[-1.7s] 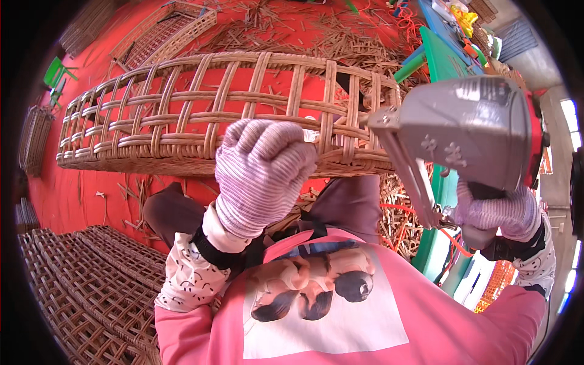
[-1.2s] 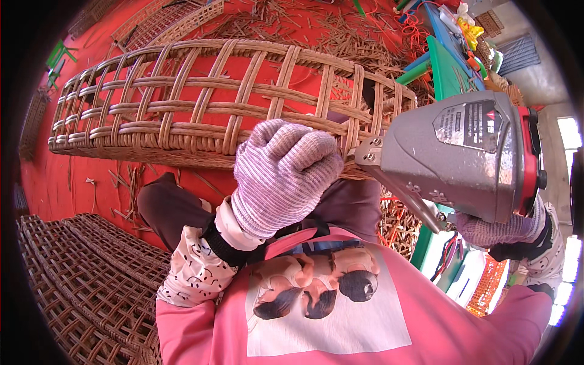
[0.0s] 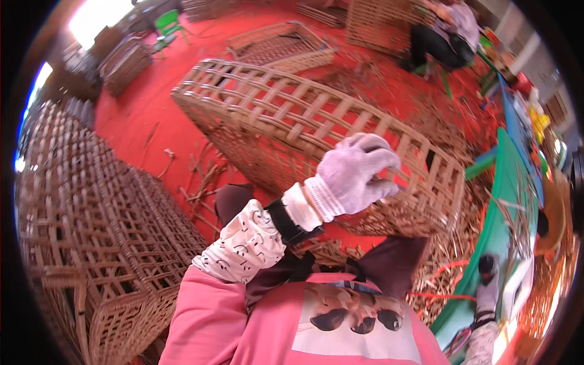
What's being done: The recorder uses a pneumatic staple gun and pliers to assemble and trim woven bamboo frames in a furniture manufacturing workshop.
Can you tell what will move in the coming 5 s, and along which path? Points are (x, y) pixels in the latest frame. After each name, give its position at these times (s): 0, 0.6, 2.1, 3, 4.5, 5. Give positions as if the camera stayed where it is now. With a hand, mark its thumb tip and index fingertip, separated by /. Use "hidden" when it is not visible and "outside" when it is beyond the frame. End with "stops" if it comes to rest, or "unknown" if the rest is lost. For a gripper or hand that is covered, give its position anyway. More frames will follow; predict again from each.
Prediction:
gray pneumatic staple gun: (488, 267) (488, 266) (493, 263) (489, 266) (517, 194) (454, 174)
woven basket tray with trimmed rim: (310, 146) (301, 145) (379, 163) (431, 164) (348, 155) (314, 153)
left hand: (387, 187)/(385, 163) (210, 117)/(206, 91) (357, 197)/(365, 167) (428, 194)/(434, 172) (331, 194)/(324, 165) (338, 205)/(336, 197)
right hand: (481, 284)/(496, 270) (428, 229)/(464, 191) (494, 278)/(495, 276) (490, 280)/(494, 276) (512, 232)/(492, 206) (432, 209)/(430, 202)

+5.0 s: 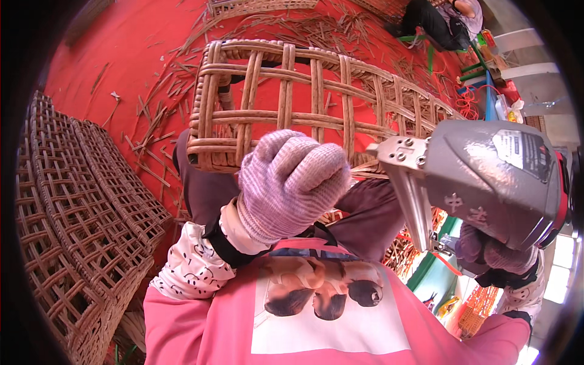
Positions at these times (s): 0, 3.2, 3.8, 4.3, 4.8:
gray pneumatic staple gun: (484, 182) (467, 251) stops
woven basket tray with trimmed rim: (315, 105) (259, 48) (204, 51) (223, 56) (219, 54)
left hand: (336, 178)/(342, 173) (115, 94)/(97, 70) (186, 22)/outside (297, 37)/(284, 12) outside
right hand: (486, 236)/(461, 209) (328, 112)/(314, 111) (271, 133)/(258, 141) (272, 134)/(249, 141) (266, 140)/(245, 151)

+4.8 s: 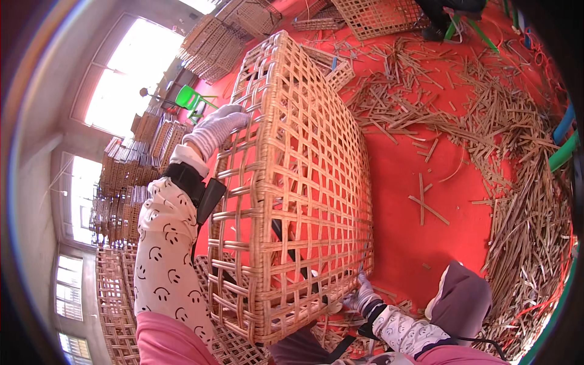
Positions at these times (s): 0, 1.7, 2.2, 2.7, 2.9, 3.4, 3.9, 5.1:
woven basket tray with trimmed rim: (301, 187) (137, 321) (159, 331) (145, 325) (152, 319) (142, 309) stops
woven basket tray with protruding loose strips: (328, 67) (328, 67) (328, 67) (328, 67) (328, 67) (328, 67) (328, 67) (308, 47)
left hand: (245, 121)/(244, 114) outside outside outside outside outside (327, 262)/(327, 258) (287, 233)/(276, 237)
right hand: (362, 270)/(348, 279) (46, 285)/(55, 274) (126, 303)/(139, 301) (123, 347)/(115, 331) (133, 326)/(123, 318) (316, 280)/(324, 259) (381, 182)/(392, 178) (292, 113)/(288, 107)

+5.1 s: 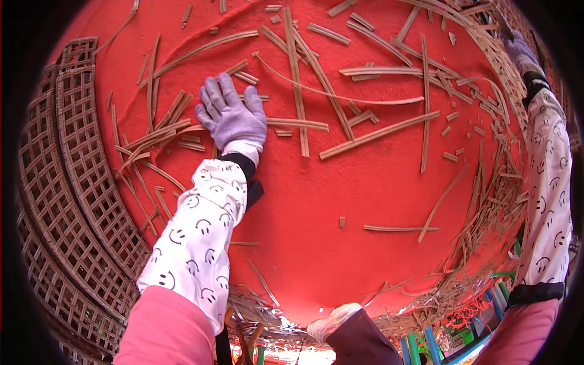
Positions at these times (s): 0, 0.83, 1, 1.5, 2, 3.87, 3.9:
woven basket tray with protruding loose strips: hidden (421, 185) (429, 234) hidden (442, 359) outside outside
left hand: (251, 90)/(221, 75) (243, 109)/(234, 94) (233, 166)/(219, 138) unknown
right hand: (497, 33)/(500, 25) (345, 285)/(351, 281) (329, 303)/(340, 296) outside (413, 348)/(421, 344) outside outside

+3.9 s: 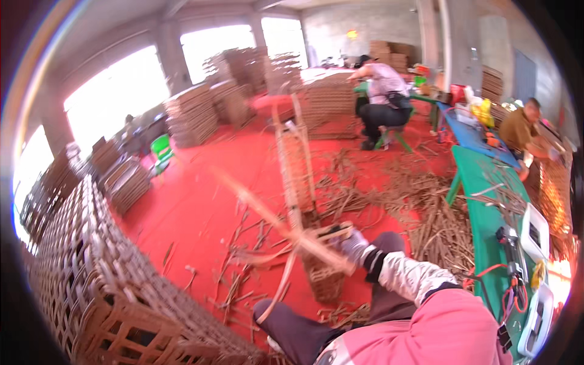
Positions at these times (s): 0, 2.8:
woven basket tray with protruding loose strips: (306, 205) (400, 95)
left hand: outside/(157, 364) (365, 284)/(354, 263)
right hand: (343, 227)/(340, 225) (469, 128)/(476, 100)

